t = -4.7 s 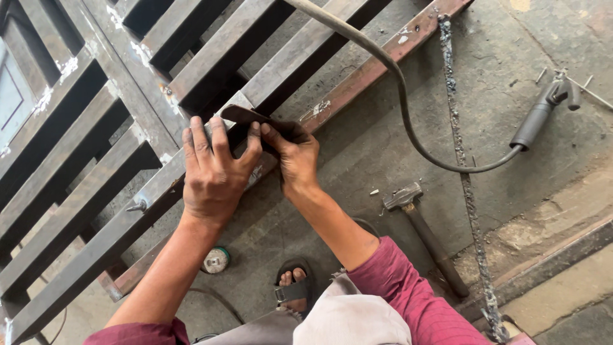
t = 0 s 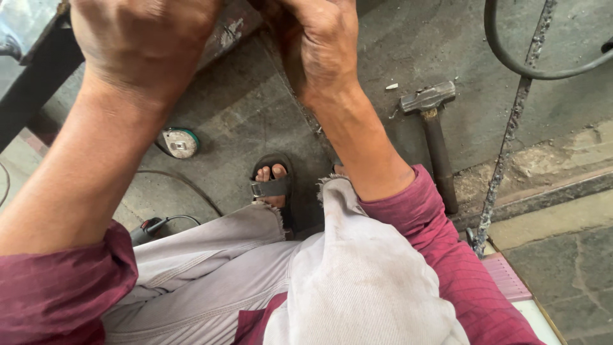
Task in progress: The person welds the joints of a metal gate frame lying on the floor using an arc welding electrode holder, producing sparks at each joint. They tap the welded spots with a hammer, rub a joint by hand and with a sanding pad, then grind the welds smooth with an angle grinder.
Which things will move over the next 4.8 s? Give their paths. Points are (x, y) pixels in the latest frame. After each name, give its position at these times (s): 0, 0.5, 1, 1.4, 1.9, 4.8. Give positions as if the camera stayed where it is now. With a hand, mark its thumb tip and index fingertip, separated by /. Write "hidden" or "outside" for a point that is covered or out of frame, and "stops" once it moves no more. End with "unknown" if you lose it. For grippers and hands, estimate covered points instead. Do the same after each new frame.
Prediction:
black welding electrode holder: hidden hidden outside outside outside (392, 90)

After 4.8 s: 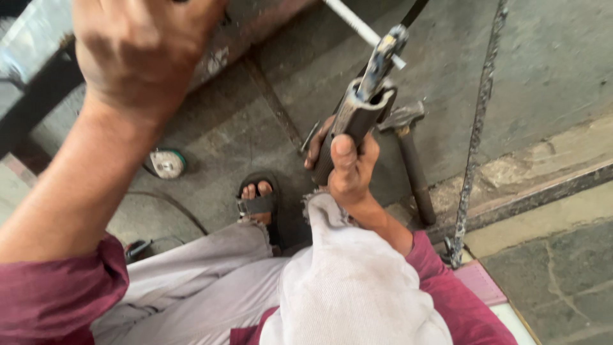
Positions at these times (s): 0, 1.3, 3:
black welding electrode holder: (362, 107) (363, 127) (354, 113)
left hand: outside (157, 25)/(177, 47) unknown
right hand: (342, 145)/(324, 130) (348, 157)/(329, 143) (328, 153)/(317, 131)

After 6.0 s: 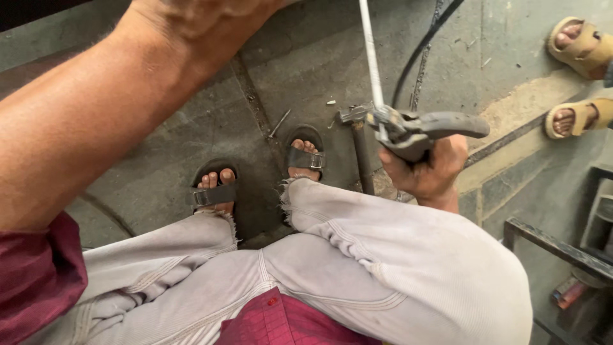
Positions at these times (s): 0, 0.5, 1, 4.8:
black welding electrode holder: (410, 136) (412, 111) (413, 101) (398, 75)
right hand: (383, 152)/(411, 123) (379, 126)/(420, 92) (380, 117)/(418, 81) (370, 94)/(402, 82)

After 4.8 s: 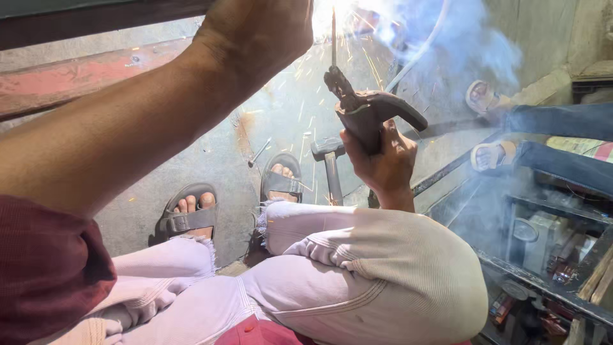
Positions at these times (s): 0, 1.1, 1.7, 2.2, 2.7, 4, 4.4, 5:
black welding electrode holder: (362, 117) (432, 138) (403, 124) (408, 121) (415, 116) (415, 116) (415, 116) hidden
red angle grinder: hidden hidden hidden outside hidden (514, 108) (523, 116) (389, 53)
right hand: (343, 131)/(369, 123) (418, 134)/(433, 135) (390, 115)/(404, 126) unknown

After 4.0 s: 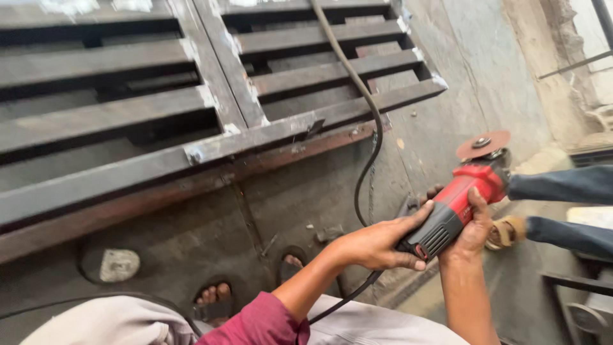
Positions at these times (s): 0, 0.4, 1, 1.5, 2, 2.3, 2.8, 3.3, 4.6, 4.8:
red angle grinder: (462, 199) (470, 206) (345, 175) (341, 171) (347, 171) (345, 170) (347, 169) (348, 167) (353, 166) (354, 168)
left hand: (422, 270)/(431, 198) (457, 295)/(440, 228) (367, 195)/(363, 188) (363, 187)/(359, 183) (368, 186)/(369, 186) (366, 185)/(366, 188) (369, 184)/(367, 182) (370, 183)/(369, 184) (375, 182)/(373, 177) (375, 182)/(372, 174)
right hand: (477, 192)/(460, 177) (448, 205)/(469, 183) (337, 204)/(365, 162) (339, 200)/(364, 160) (344, 199)/(371, 160) (343, 199)/(371, 158) (347, 197)/(374, 155) (347, 196)/(376, 150) (351, 196)/(378, 153) (352, 195)/(379, 156)

